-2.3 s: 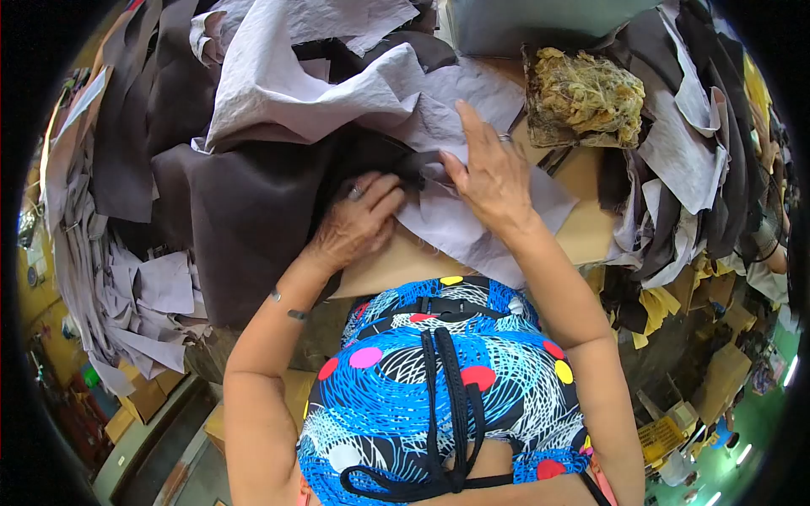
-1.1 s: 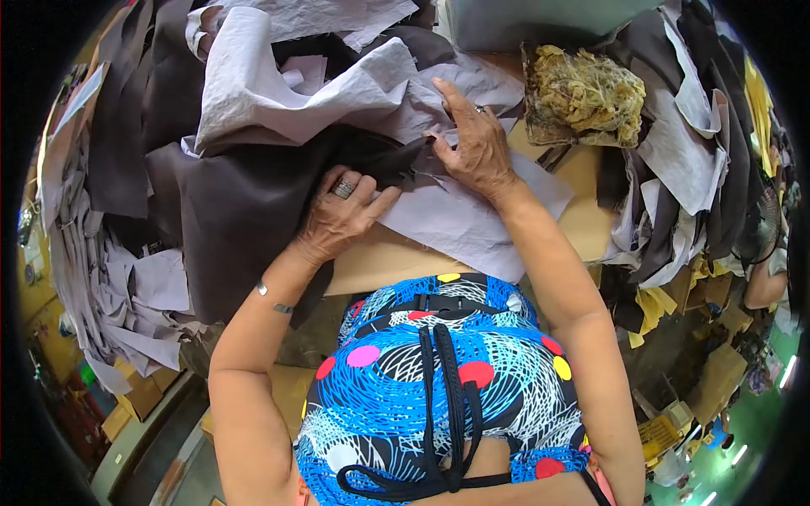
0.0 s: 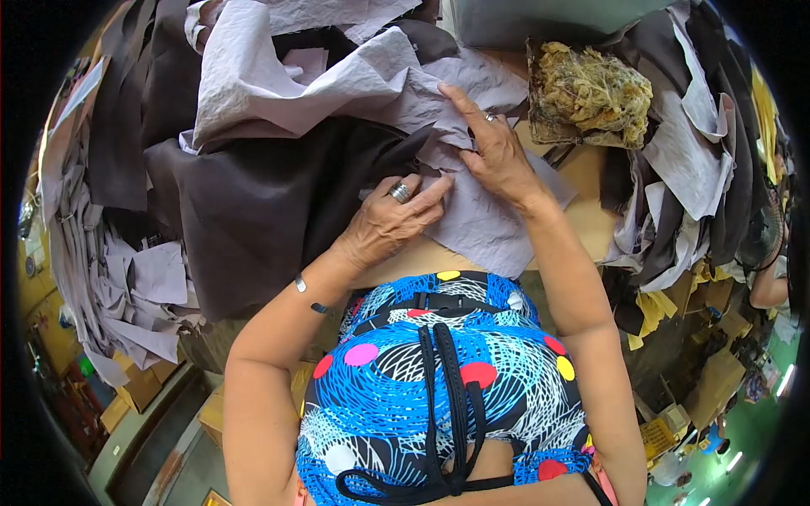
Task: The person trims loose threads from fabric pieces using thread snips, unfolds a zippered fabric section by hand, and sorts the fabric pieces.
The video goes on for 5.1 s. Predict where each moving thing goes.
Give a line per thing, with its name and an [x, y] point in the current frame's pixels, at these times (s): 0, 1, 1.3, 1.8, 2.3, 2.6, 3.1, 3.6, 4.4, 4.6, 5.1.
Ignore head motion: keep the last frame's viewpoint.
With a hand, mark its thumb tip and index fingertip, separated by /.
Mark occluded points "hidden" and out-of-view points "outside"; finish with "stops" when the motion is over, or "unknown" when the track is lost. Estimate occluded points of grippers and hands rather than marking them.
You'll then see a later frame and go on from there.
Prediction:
black thread snips: [558, 156] [558, 156] [558, 156] [558, 156] [568, 172] [562, 208] [443, 167] [439, 158] [435, 162] [439, 161] [429, 163]
light lilac fabric piece: [481, 215] [482, 219] [482, 217] [491, 207] [501, 203] [497, 202] [484, 222] [484, 226] [480, 236] [482, 231] [476, 237]
left hand: [421, 216]/[431, 202] [428, 216]/[444, 195] [428, 213]/[443, 194] [436, 219]/[457, 200] [436, 219]/[457, 199] [437, 217]/[456, 199] [437, 219]/[464, 196] [443, 220]/[461, 198] stops
right hand: [463, 148]/[446, 84] [455, 140]/[433, 84] [454, 137]/[426, 88] [537, 186]/[529, 153] [583, 185]/[584, 166] [566, 220]/[563, 186] [465, 176]/[466, 169] [453, 165]/[456, 160] [455, 174]/[455, 170] [453, 171]/[453, 165] [452, 178]/[452, 171]

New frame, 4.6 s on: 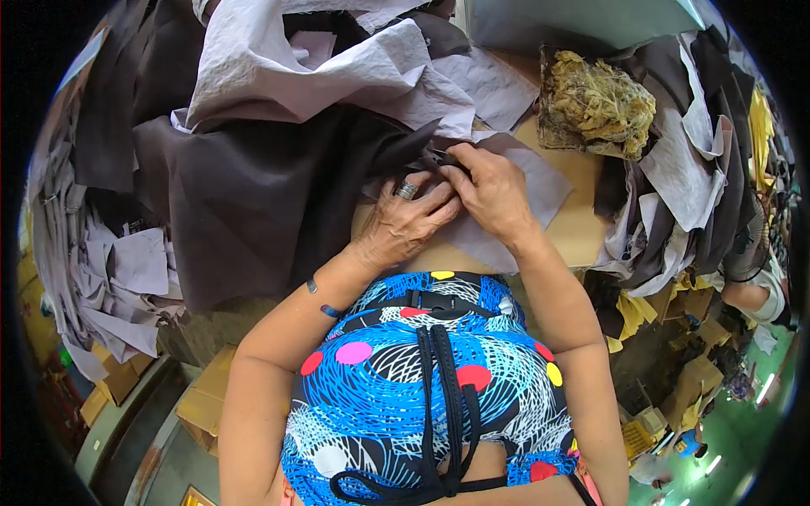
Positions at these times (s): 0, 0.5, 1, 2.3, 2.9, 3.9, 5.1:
black thread snips: [445, 157] [435, 159] [440, 157] [445, 164] [445, 162] [452, 161] [549, 158]
light lilac fabric piece: [478, 230] [473, 236] [473, 236] [474, 239] [473, 238] [477, 237] [492, 206]
left hand: [435, 217]/[461, 198] [436, 220]/[456, 201] [436, 217]/[456, 201] [435, 219]/[456, 199] [434, 218]/[453, 198] [438, 217]/[460, 194] [429, 200]/[446, 188]
right hand: [455, 168]/[455, 162] [453, 175]/[454, 168] [451, 172]/[455, 167] [457, 178]/[464, 177] [448, 175]/[460, 175] [453, 163]/[467, 168] [545, 176]/[552, 159]

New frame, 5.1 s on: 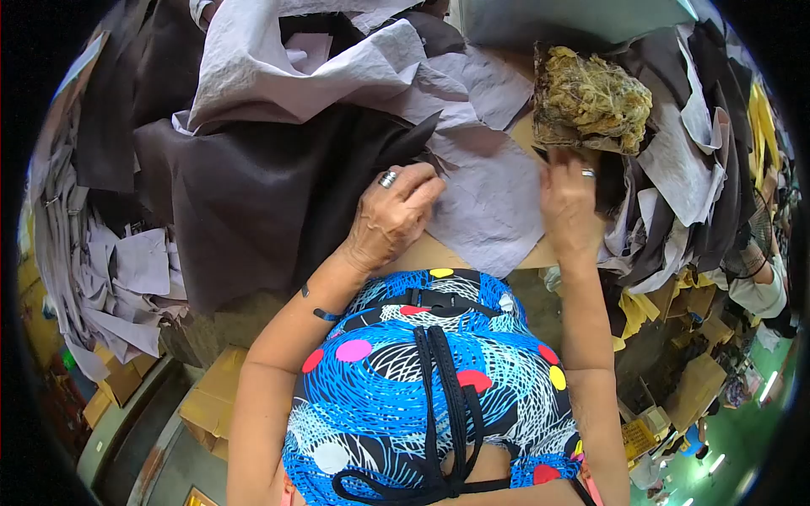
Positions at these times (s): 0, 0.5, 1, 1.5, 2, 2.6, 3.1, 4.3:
black thread snips: [544, 154] [562, 165] stops
light lilac fabric piece: [487, 202] [466, 221] [461, 223] stops
left hand: [424, 198]/[441, 186] [425, 171]/[421, 159] [420, 161]/[414, 152] [415, 160]/[412, 152] [419, 157]/[414, 147] [417, 155]/[414, 145] [416, 156]/[414, 149] [417, 156]/[413, 152]
right hand: [541, 173]/[548, 155] [439, 156]/[441, 150] [427, 154]/[432, 150] [423, 154]/[431, 150] [426, 149]/[430, 147] [426, 146]/[434, 143] [423, 154]/[433, 149] [428, 147]/[432, 143]

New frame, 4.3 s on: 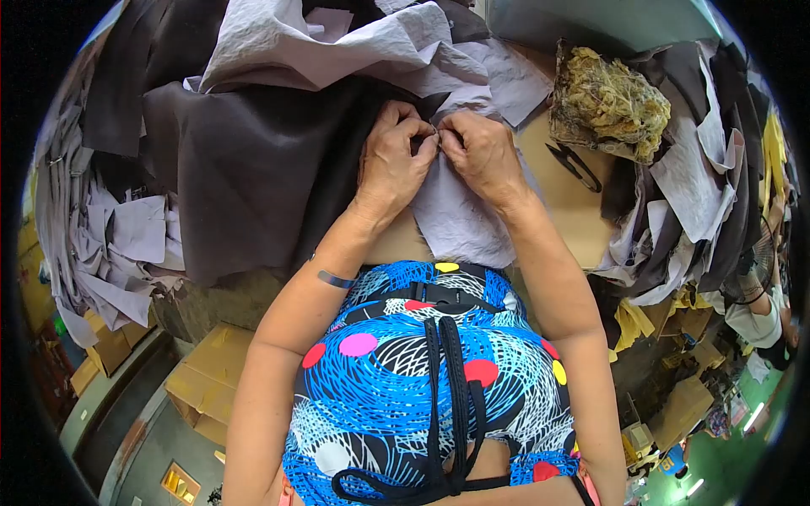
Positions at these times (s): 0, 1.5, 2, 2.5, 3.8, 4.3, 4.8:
black thread snips: [575, 166] [572, 164] [456, 140] [445, 140] [448, 144] [450, 140] [499, 148]
light lilac fabric piece: [463, 213] [482, 192] [461, 198] [455, 199] [456, 202] [458, 200] [468, 194]
right hand: [442, 132]/[447, 129] [569, 166]/[579, 152] [461, 151]/[464, 129] [449, 154]/[451, 132] [450, 151]/[459, 113] [450, 150]/[454, 107] [494, 153]/[496, 117]

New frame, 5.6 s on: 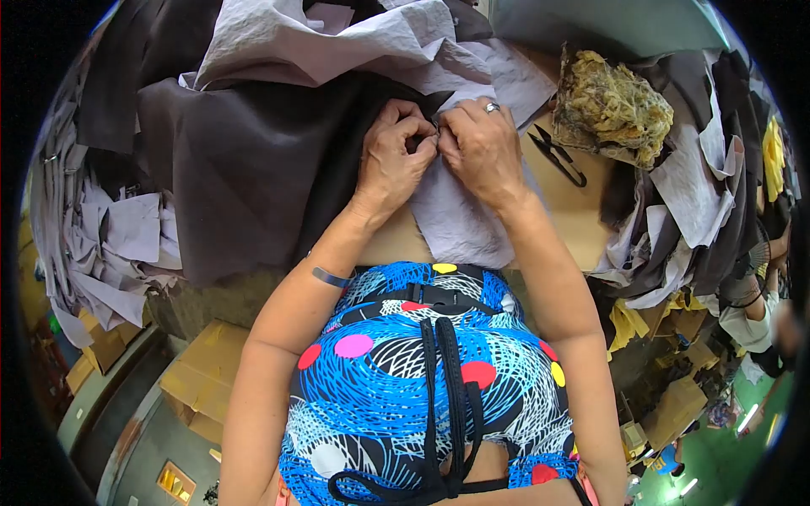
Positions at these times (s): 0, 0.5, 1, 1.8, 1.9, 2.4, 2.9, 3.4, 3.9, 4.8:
light lilac fabric piece: [458, 211] [462, 208] [460, 211] [460, 206] [461, 204] [461, 204] [464, 205] [462, 206] [464, 194] [469, 176]
dark brown fabric piece: [263, 164] [262, 162] [264, 162] [263, 162] [262, 161] [263, 162] [264, 162] [265, 162] [264, 160] [243, 147]
left hand: [430, 141]/[430, 131] [432, 131]/[426, 123] [431, 132]/[428, 124] [428, 125]/[424, 121] [427, 124]/[424, 120] [425, 126]/[422, 122] [427, 119]/[422, 115] [428, 121]/[424, 115] [425, 139]/[427, 123] [371, 138]/[381, 123]
right hand: [444, 132]/[447, 125] [442, 126]/[447, 123] [440, 128]/[446, 117] [445, 117]/[446, 116] [444, 115]/[446, 113] [447, 106]/[452, 108] [448, 112]/[448, 111] [445, 109]/[452, 109] [484, 140]/[482, 115] [509, 141]/[506, 103]

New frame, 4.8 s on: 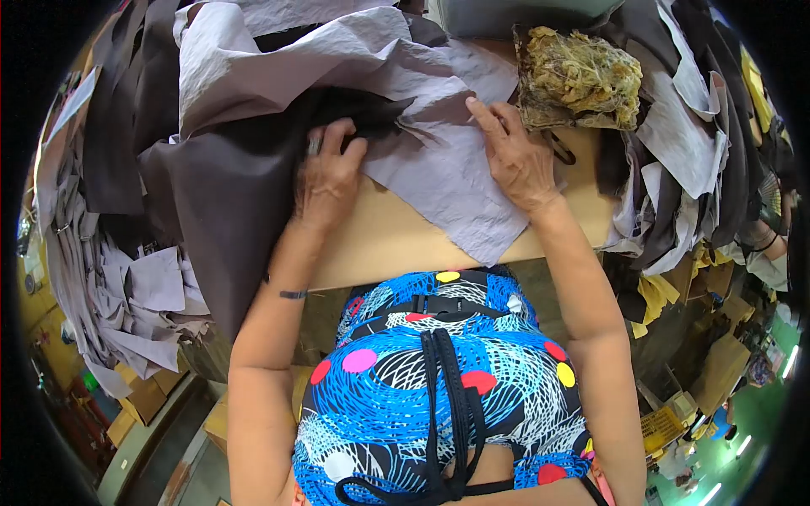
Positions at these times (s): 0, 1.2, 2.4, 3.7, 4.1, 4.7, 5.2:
light lilac fabric piece: [456, 177] [474, 190] [469, 191] [459, 203] [455, 197] [451, 195] [448, 196]
dark brown fabric piece: [243, 192] [256, 183] [252, 182] [259, 188] [247, 185] [245, 162] [237, 156]
left hand: [358, 161]/[363, 145] [427, 180]/[448, 152] [424, 187]/[447, 164] [404, 127]/[411, 104] [398, 112]/[396, 101] [401, 119]/[405, 98] [390, 131]/[404, 96]
right hand: [488, 135]/[474, 99] [476, 114]/[463, 76] [475, 111]/[459, 77] [454, 169]/[437, 137] [454, 170]/[437, 140] [452, 167]/[431, 133] [451, 165]/[429, 134]

